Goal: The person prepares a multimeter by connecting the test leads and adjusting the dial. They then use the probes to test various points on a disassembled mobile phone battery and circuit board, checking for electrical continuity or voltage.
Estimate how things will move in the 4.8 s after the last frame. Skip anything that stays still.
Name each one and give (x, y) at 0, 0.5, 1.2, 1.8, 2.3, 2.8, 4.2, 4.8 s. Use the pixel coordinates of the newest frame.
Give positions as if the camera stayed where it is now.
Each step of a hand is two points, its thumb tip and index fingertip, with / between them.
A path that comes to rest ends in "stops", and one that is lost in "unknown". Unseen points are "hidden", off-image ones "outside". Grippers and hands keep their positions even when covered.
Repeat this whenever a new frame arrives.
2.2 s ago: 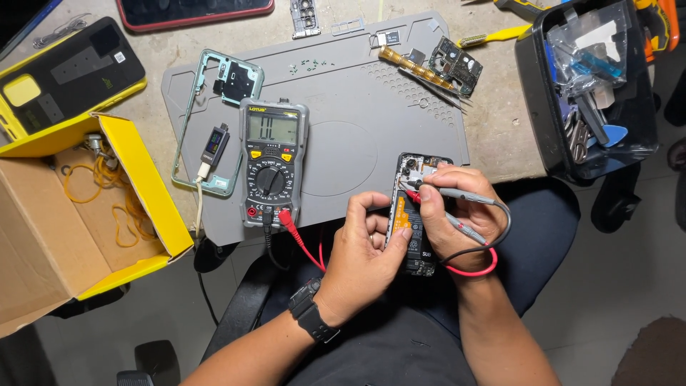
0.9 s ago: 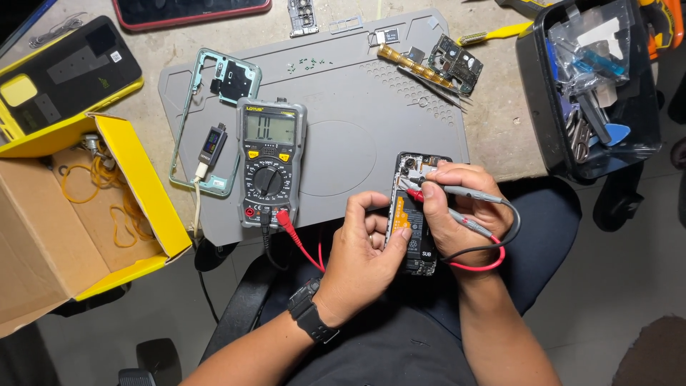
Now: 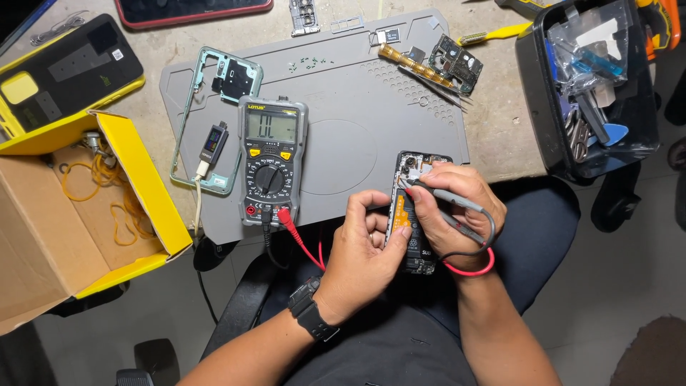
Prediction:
pair of red and black multimeter probes: (446, 206) (450, 202) (451, 201) (452, 201) (452, 199) (457, 190) stops
right hand: (414, 184)/(429, 182) (426, 182)/(436, 177) (426, 182)/(437, 177) (425, 182)/(437, 175) (420, 182)/(435, 176) (425, 175)/(435, 169) stops

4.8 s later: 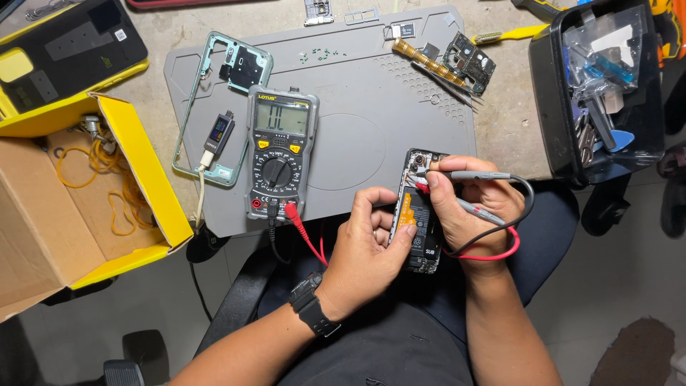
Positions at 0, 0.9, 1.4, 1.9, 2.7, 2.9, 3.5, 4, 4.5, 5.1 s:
opened phone with exposed battery: (423, 211) (423, 211) (423, 211) (424, 211) (420, 212) (421, 212) (421, 211) (426, 213) (425, 188) (421, 182)
pair of red and black multimeter probes: (465, 190) (468, 188) (467, 188) (466, 188) (467, 186) (468, 187) (475, 190) (499, 191) (496, 184) (474, 164)
left hand: (407, 229)/(392, 201) (407, 229)/(392, 200) (407, 229)/(392, 200) (407, 229)/(392, 200) (406, 228)/(392, 199) (406, 228)/(392, 199) (405, 227)/(392, 200) (411, 242)/(405, 205) (421, 246)/(407, 190) (404, 238)/(405, 190)
right hand: (430, 174)/(442, 169) (436, 172)/(447, 166) (434, 172)/(446, 166) (432, 174)/(444, 168) (434, 171)/(446, 165) (437, 170)/(450, 164) (443, 170)/(456, 166) (469, 168)/(483, 160) (467, 161)/(479, 158) (441, 143)/(456, 140)

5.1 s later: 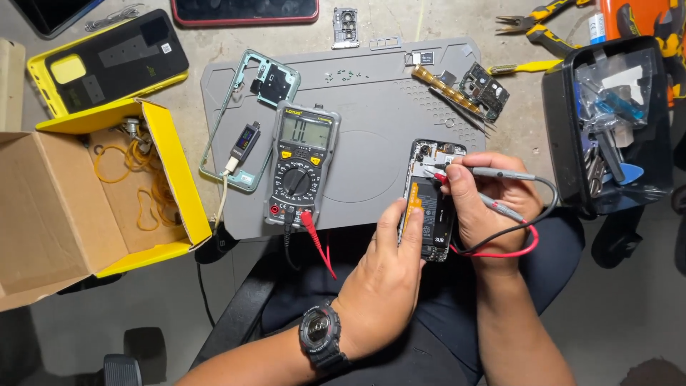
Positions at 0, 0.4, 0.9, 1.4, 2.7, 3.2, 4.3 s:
pair of red and black multimeter probes: (485, 187) (477, 187) (523, 188) (474, 189) (470, 185) (470, 185) (475, 181)
right hand: (453, 165)/(468, 163) (449, 166)/(458, 164) (495, 160)/(511, 160) (447, 165)/(459, 168) (443, 161)/(455, 164) stops

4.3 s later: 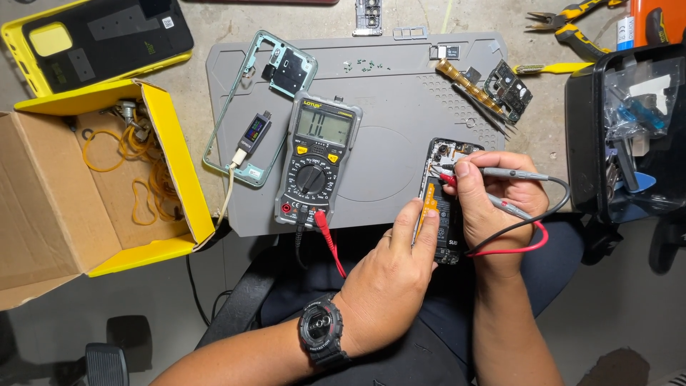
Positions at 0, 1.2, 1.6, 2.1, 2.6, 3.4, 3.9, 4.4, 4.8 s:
left hand: (430, 260)/(432, 210) (430, 260)/(432, 210) (430, 260)/(432, 210) (435, 260)/(430, 205) (427, 230)/(418, 199) (400, 187)/(390, 185) (411, 190)/(401, 188) (413, 190)/(405, 187) (414, 185)/(403, 195)

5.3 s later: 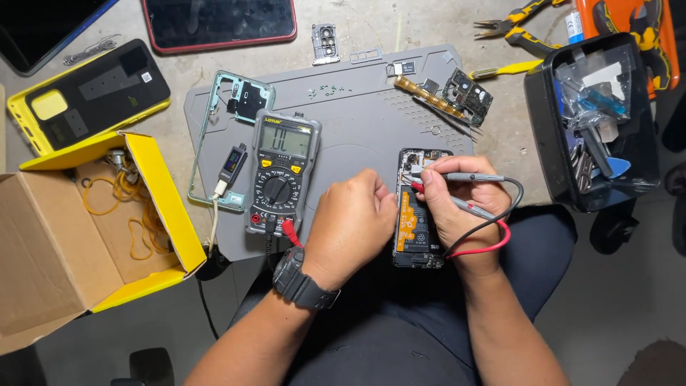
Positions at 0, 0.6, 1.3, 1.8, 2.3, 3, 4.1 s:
left hand: (387, 193)/(380, 206) (387, 192)/(381, 205) (385, 192)/(379, 205) (386, 192)/(380, 205) (386, 192)/(380, 205) (398, 230)/(389, 223) (399, 281)/(397, 212)
right hand: (426, 169)/(437, 170) (428, 171)/(440, 171) (429, 170)/(440, 170) (429, 170)/(441, 171) (430, 170)/(441, 170) (430, 170)/(443, 172) (439, 173)/(455, 178)

